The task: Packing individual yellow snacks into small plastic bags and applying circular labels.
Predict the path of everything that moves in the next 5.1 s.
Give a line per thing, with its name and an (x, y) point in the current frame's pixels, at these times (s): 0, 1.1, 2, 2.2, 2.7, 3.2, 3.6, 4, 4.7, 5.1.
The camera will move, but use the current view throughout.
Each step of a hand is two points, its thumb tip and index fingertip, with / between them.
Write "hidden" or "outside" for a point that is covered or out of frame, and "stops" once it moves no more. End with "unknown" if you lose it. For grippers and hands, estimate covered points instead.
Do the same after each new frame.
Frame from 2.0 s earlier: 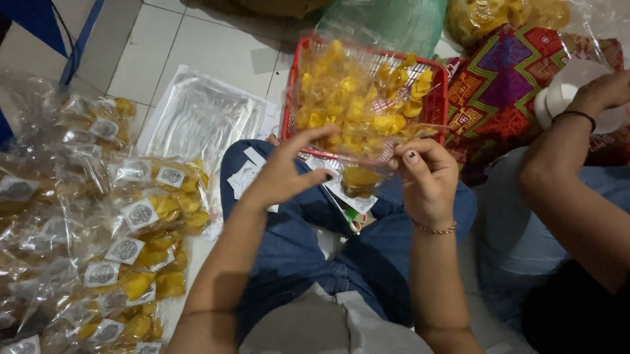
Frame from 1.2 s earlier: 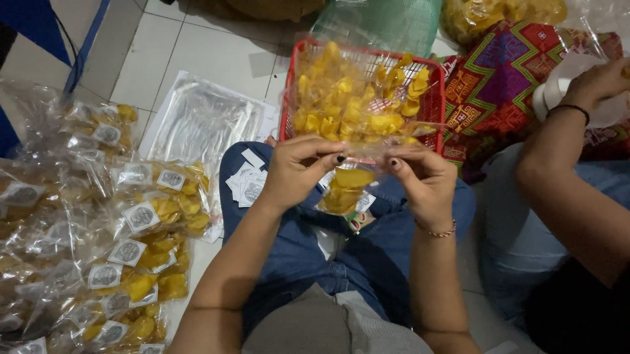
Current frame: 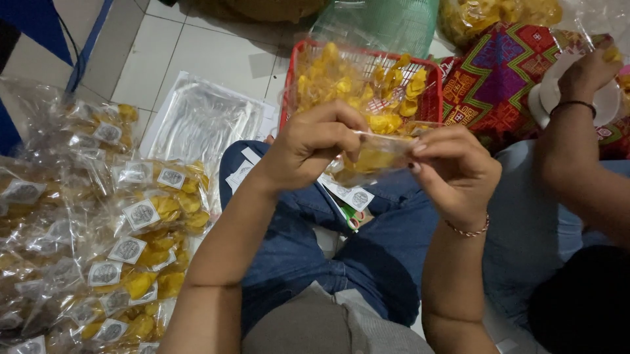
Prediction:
small clear bag of yellow chips: (372, 159) (371, 163) (356, 182) (355, 183) (348, 155) (409, 165) (441, 149) (450, 85) (441, 118) (437, 120)
left hand: (352, 137)/(356, 160) (364, 172)/(376, 134) (331, 172)/(353, 143) (316, 172)/(345, 144) (334, 164)/(334, 158) (381, 193)/(394, 169) (406, 172)/(417, 150) (435, 116)/(433, 98) (417, 133)/(428, 118) (409, 131)/(414, 111)
right hand: (409, 161)/(416, 152) (396, 164)/(440, 116) (378, 172)/(376, 172) (379, 171)/(378, 172) (385, 162)/(385, 147) (397, 173)/(400, 162) (437, 168)/(444, 149) (469, 192)/(476, 187) (467, 186)/(470, 183) (466, 184)/(468, 182)

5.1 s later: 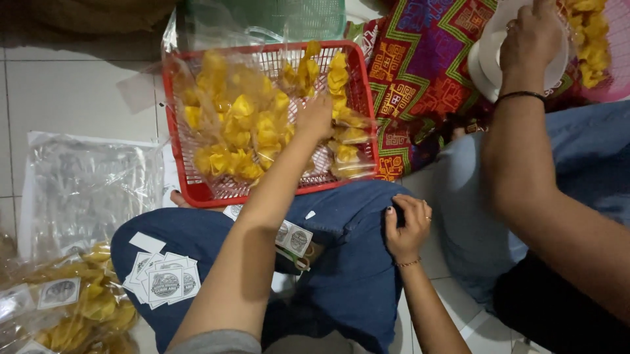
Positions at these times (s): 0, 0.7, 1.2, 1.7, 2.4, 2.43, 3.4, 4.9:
small clear bag of yellow chips: (350, 118) (332, 111) stops
small clear bag of yellow chips: (338, 78) (338, 78) (338, 78) (338, 78) (323, 65) (322, 64) (216, 179) (103, 292)
left hand: (329, 128)/(329, 102) (316, 117)/(315, 113) (163, 234)/(160, 219) (130, 287)/(128, 282) (273, 253)/(264, 226) (272, 254)/(264, 226) (240, 244)/(160, 211) (97, 318)/(63, 292)
right hand: (390, 205)/(392, 201) (389, 207)/(389, 203) (385, 208)/(384, 205) (354, 194)/(356, 188) (351, 41)/(364, 31) (349, 37)/(362, 28) (238, 155)/(243, 142) (171, 234)/(168, 224)

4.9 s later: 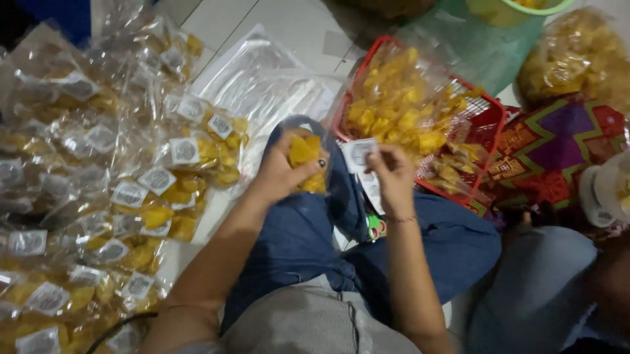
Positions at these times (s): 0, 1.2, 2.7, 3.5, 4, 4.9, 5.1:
small clear bag of yellow chips: (308, 160) (451, 170) (442, 165) (444, 168) (440, 172) stops
white label with round logo: (359, 154) (504, 191) (475, 176) (471, 179) (465, 180) (454, 179) (451, 177)
left hand: (324, 169)/(314, 140) (425, 159)/(451, 131) (401, 160)/(391, 139) (419, 170)/(407, 148) (419, 174)/(406, 154) stops
right hand: (369, 156)/(372, 149) (531, 202)/(539, 184) (506, 183)/(500, 174) (489, 186)/(495, 176) (478, 190)/(486, 179) (468, 187)/(472, 179) (469, 185)/(472, 176)

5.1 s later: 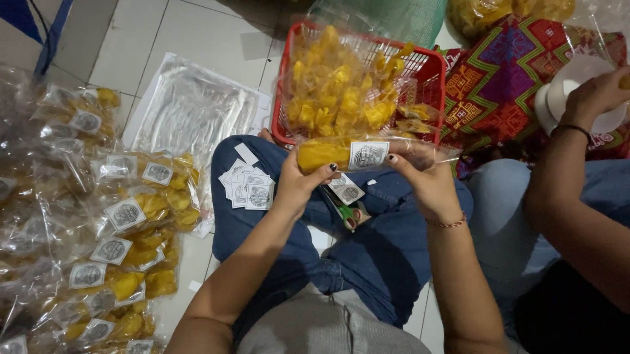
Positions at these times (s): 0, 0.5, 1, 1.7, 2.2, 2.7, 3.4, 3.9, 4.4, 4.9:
small clear bag of yellow chips: (358, 154) (355, 152) (347, 152) (342, 150) (345, 145) (353, 142) (341, 127) (372, 173) (382, 155) (370, 176)
white label with round logo: (369, 154) (365, 152) (363, 152) (353, 152) (359, 146) (360, 142) (335, 128) hidden hidden hidden
left hand: (335, 166)/(321, 149) (328, 164)/(316, 146) (324, 156)/(308, 139) (321, 159)/(306, 134) (325, 155)/(311, 135) (319, 146)/(312, 132) (294, 142)/(296, 122) (339, 153)/(354, 166) (335, 163)/(338, 128) (349, 154)/(347, 147)
right hand: (386, 158)/(387, 147) (382, 156)/(383, 143) (377, 158)/(379, 146) (365, 160)/(364, 144) (366, 149)/(374, 139) (378, 147)/(385, 136) (474, 138)/(479, 128) (406, 175)/(400, 144) (417, 152)/(418, 149) (415, 163)/(416, 155)

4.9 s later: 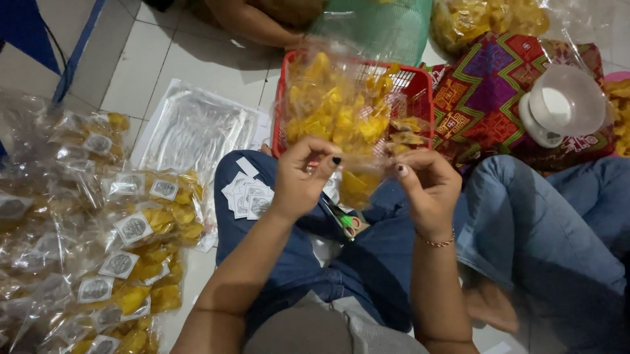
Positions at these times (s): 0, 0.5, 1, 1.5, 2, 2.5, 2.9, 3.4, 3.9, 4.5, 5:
small clear bag of yellow chips: (360, 179) (354, 185) (352, 184) (356, 190) (358, 196) (358, 194) (355, 195) (356, 186) stops
thin clear adhesive backing strip: hidden hidden hidden hidden hidden hidden hidden (354, 167) (346, 165) (317, 155) (233, 118)
left hand: (341, 159)/(339, 154) (338, 170)/(338, 167) (332, 172)/(317, 151) (371, 177)/(375, 173) (376, 178)/(373, 175) (363, 173)/(361, 169) (361, 174)/(359, 173) (342, 159)/(340, 159) (315, 148)/(318, 147) (274, 142)/(278, 142) (226, 117)/(226, 114)
right hand: (400, 165)/(401, 158) (399, 164)/(396, 160) (382, 169)/(381, 165) (379, 182)/(372, 177) (375, 190)/(368, 186) (374, 183)/(369, 184) (368, 183)/(364, 180) (383, 171)/(380, 169) (388, 168)/(386, 165) (384, 168)/(381, 165) (384, 166)/(381, 165)

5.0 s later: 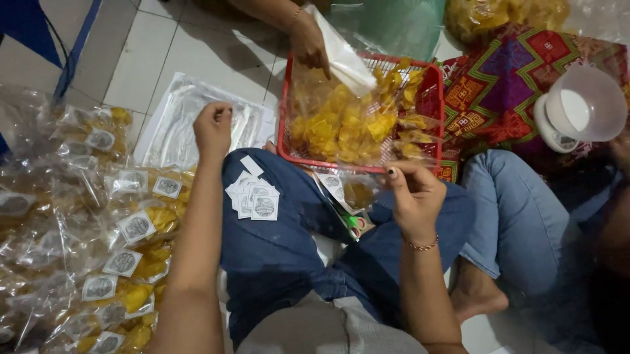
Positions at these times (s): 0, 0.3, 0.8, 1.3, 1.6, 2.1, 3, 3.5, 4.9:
small clear bag of yellow chips: (358, 187) (358, 184) (361, 179) (349, 193) (348, 184) (353, 193) (378, 187) (380, 184) (363, 196)
thin clear adhesive backing strip: (236, 114) (224, 131) hidden hidden hidden hidden hidden hidden hidden
left hand: (229, 113)/(230, 109) (219, 132)/(216, 129) (219, 129)/(210, 132) (337, 183)/(345, 156) (344, 176)/(346, 166) (341, 180)/(339, 155) (355, 164)/(360, 188) (360, 172)/(361, 189) (347, 201)/(357, 174)
right hand: (389, 166)/(386, 165) (394, 166)/(390, 165) (400, 165)/(395, 163) (402, 170)/(395, 168) (434, 189)/(405, 137) (376, 181)/(378, 172) (427, 173)/(422, 185) (428, 193)/(439, 174) (382, 203)/(386, 201)

